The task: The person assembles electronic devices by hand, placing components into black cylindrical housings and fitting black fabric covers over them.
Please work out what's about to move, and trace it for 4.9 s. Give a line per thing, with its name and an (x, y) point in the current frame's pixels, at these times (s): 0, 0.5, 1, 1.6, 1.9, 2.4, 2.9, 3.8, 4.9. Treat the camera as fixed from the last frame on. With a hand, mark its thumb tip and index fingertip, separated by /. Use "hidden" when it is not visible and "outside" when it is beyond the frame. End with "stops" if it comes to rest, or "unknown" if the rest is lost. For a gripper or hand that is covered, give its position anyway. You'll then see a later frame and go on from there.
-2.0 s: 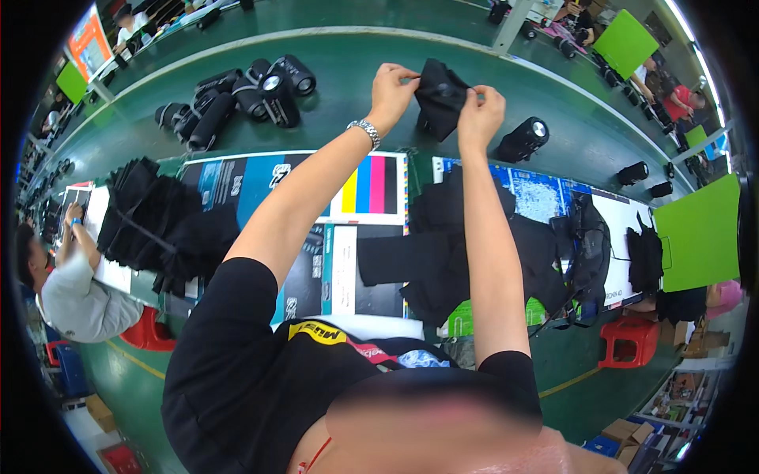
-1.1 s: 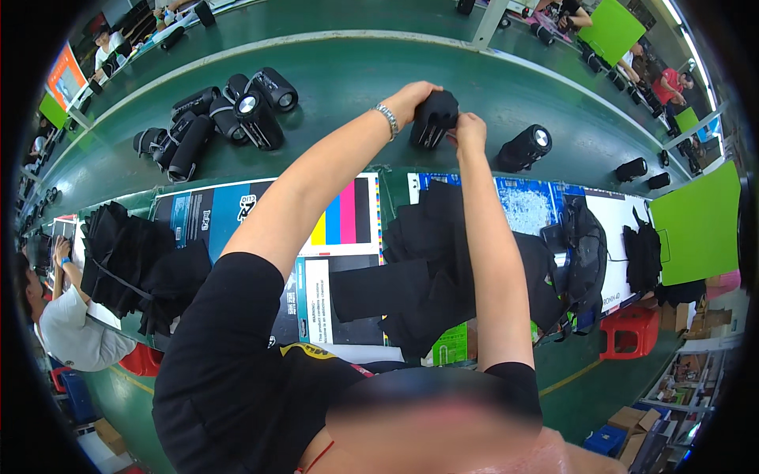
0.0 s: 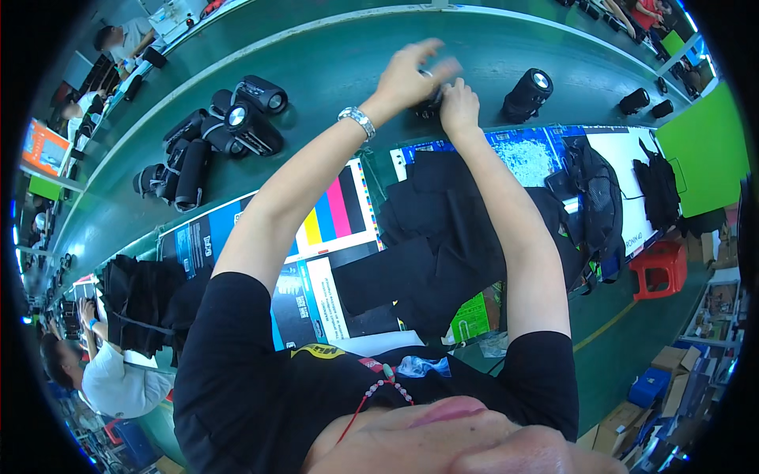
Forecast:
black cylindrical speaker: (432, 102) (398, 94) (396, 90) (420, 97) (437, 94) (442, 92) (451, 98) (357, 167) (357, 167)
black fabric sleeve: (432, 100) (397, 94) (389, 74) (426, 92) (446, 86) (446, 85) (448, 102) (353, 172) (353, 172)
black fabric sleeve: hidden hidden hidden hidden hidden hidden hidden (281, 224) (277, 173)
left hand: (452, 66)/(437, 63) (403, 113)/(379, 111) (378, 84)/(381, 55) (413, 59)/(401, 66) (445, 51)/(427, 49) (414, 40)/(444, 58) (410, 91)/(415, 97) (248, 195)/(275, 193) (269, 196)/(278, 182)
right hand: (455, 100)/(456, 99) (406, 91)/(420, 101) (389, 115)/(398, 80) (408, 87)/(418, 76) (420, 72)/(423, 72) (465, 47)/(437, 54) (474, 77)/(461, 74) (359, 175)/(356, 155) (373, 217)/(357, 200)

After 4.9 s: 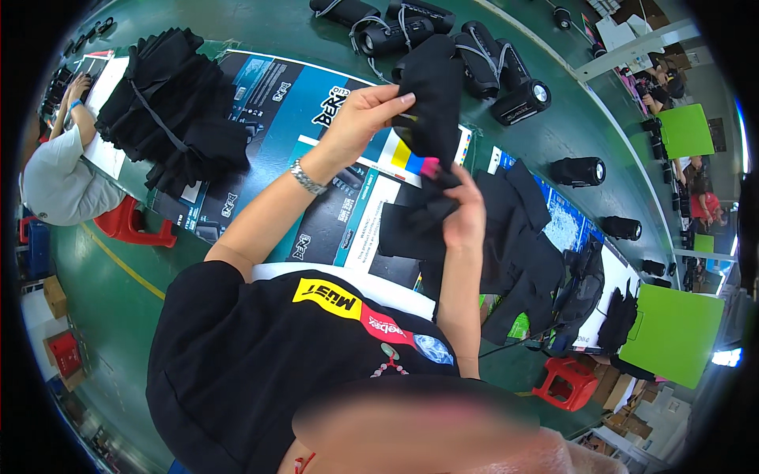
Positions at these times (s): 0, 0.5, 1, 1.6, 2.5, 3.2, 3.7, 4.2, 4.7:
black cylindrical speaker: (521, 102) (521, 102) (521, 102) (521, 102) (571, 157) (580, 168) (532, 104) (383, 42) (396, 45)
black fabric sleeve: (432, 92) (480, 161) (520, 174) (559, 106) (563, 147) (563, 163) (517, 89) (385, 49) (394, 53)
black fabric piece: (432, 204) (465, 211) (503, 216) (550, 148) (548, 176) (550, 197) (511, 143) (396, 87) (417, 92)
left hand: (410, 103)/(420, 98) (486, 140)/(505, 133) (532, 140)/(538, 131) (551, 86)/(551, 81) (581, 125)/(566, 131) (563, 142)/(554, 150) (526, 57)/(520, 74) (369, 29)/(362, 39) (391, 3)/(384, 8)
right hand: (457, 185)/(450, 162) (477, 166)/(480, 146) (540, 175)/(537, 160) (578, 114)/(579, 115) (578, 145)/(573, 146) (573, 174)/(568, 171) (544, 94)/(531, 93) (403, 39)/(403, 51) (419, 54)/(425, 61)

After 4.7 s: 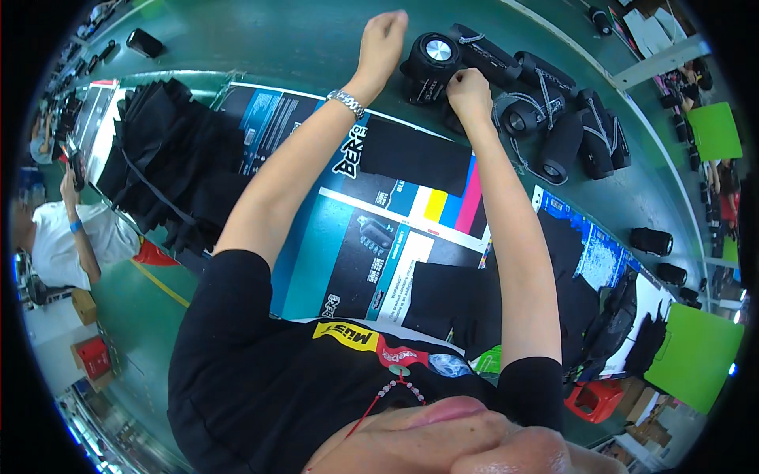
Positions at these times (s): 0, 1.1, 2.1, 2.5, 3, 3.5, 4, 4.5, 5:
black cylindrical speaker: (429, 69) (478, 56) (502, 93) (509, 95) (525, 109) (600, 234) stops
black fabric sleeve: (427, 73) (533, 63) (527, 61) (527, 80) (522, 113) (596, 233) stops
black fabric sleeve: (413, 154) (413, 154) (413, 154) (413, 154) (413, 154) (413, 154) (414, 180) (439, 211) (465, 225)
black fabric piece: (454, 120) (475, 109) (485, 121) (495, 111) (520, 140) (548, 179) (452, 241) (443, 257) (439, 270)
left hand: (419, 19)/(412, 23) (340, 19)/(393, 4) (467, 43)/(466, 34) (468, 14)/(496, 40) (478, 54)/(492, 80) (435, 97)/(426, 78) (409, 162)/(411, 167) (423, 190)/(417, 188) (440, 247)/(444, 211)
right hand: (455, 76)/(461, 84) (468, 52)/(494, 39) (462, 87)/(493, 61) (517, 49)/(498, 48) (514, 92)/(512, 90) (588, 143)/(579, 141) (483, 192)/(469, 187) (447, 205)/(448, 220) (456, 205)/(470, 233)

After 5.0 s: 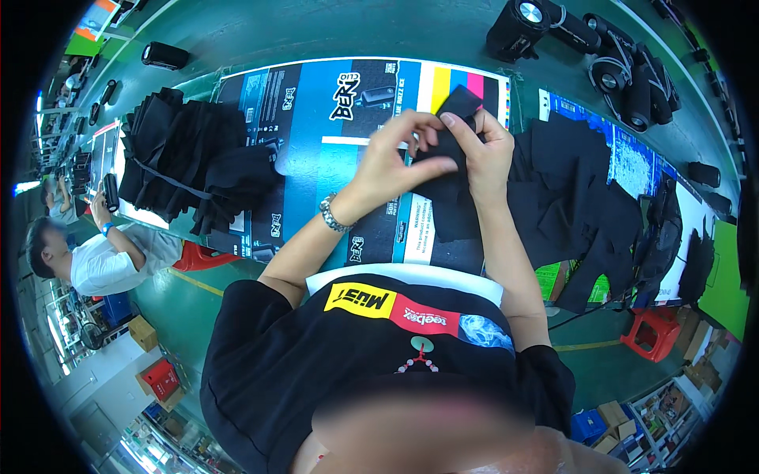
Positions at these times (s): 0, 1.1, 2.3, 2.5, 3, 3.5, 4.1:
black fabric sleeve: (453, 128) (431, 111) (446, 118) (431, 104) (426, 115) (423, 147) (433, 202)
black fabric piece: (448, 187) (464, 157) (462, 160) (458, 154) (455, 161) (452, 189) hidden
left hand: (443, 163)/(435, 125) (401, 115)/(387, 102) (423, 129)/(426, 115) (394, 105)/(405, 93) (394, 104)/(414, 101) (399, 114)/(410, 116) (381, 193)/(407, 196)
right hand: (444, 116)/(470, 142) (463, 122)/(471, 103) (471, 118)/(483, 105) (460, 124)/(479, 103) (456, 120)/(458, 100) (471, 123)/(456, 130) (512, 146)/(489, 169)

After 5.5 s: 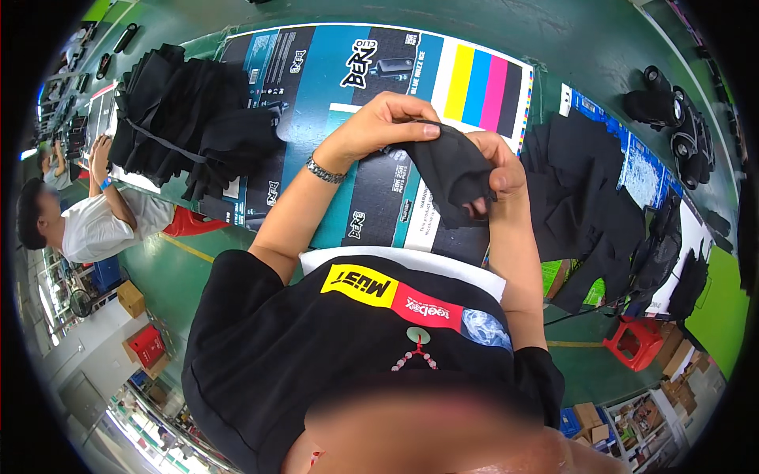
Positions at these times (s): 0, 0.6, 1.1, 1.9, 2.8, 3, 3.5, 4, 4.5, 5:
black cylindrical speaker: (131, 31) (131, 31) (131, 31) (131, 31) (131, 31) (131, 31) (131, 31) (131, 31) outside outside
black fabric sleeve: (448, 164) (434, 127) (426, 121) (351, 60) (401, 88) (391, 43) outside outside outside outside
black fabric piece: (457, 211) (461, 187) (467, 186) (503, 138) (432, 141) (414, 79) outside outside (456, 9) (472, 13)
left hand: (435, 127)/(439, 131) (418, 100)/(428, 102) (418, 91)/(434, 88) (343, 49)/(362, 44) (373, 48)/(393, 53) (342, 27)/(353, 36) outside outside outside outside
right hand: (505, 182)/(450, 158) (482, 121)/(446, 111) (488, 116)/(443, 117) (575, 93)/(524, 72) (419, 79)/(401, 63) (418, 9)/(391, 13) outside outside outside outside

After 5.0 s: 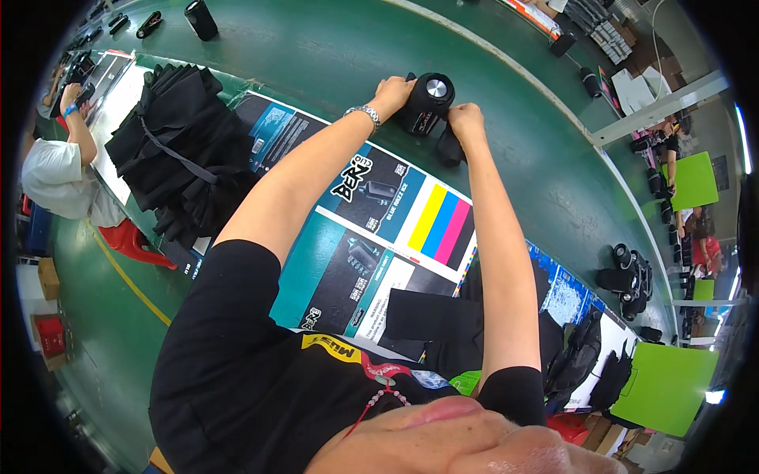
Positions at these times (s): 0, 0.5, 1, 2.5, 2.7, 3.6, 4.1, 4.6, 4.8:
black cylindrical speaker: (426, 104) (433, 104) (454, 115) (502, 143) (518, 156) (518, 156) (516, 160) (543, 181) (543, 181)
black fabric sleeve: (423, 109) (428, 107) (439, 112) (498, 114) (508, 137) (527, 144) (509, 161) (533, 179) (533, 179)
black fabric piece: (449, 147) (449, 154) (453, 172) hidden hidden hidden hidden (555, 206) (531, 239)
left hand: (408, 76)/(407, 85) (413, 94)/(408, 88) (453, 80)/(430, 82) (496, 104)/(486, 98) (516, 112)/(506, 103) (514, 95)/(524, 115) (498, 127)/(498, 137) (473, 149)/(473, 156) (435, 284)/(436, 283)
right hand: (440, 103)/(443, 111) (444, 119)/(451, 122) (467, 122)/(463, 136) (470, 129)/(487, 122) (484, 128)/(492, 127) (547, 124)/(529, 126) (522, 148)/(516, 149) (592, 171)/(575, 172) (565, 191)/(544, 197)

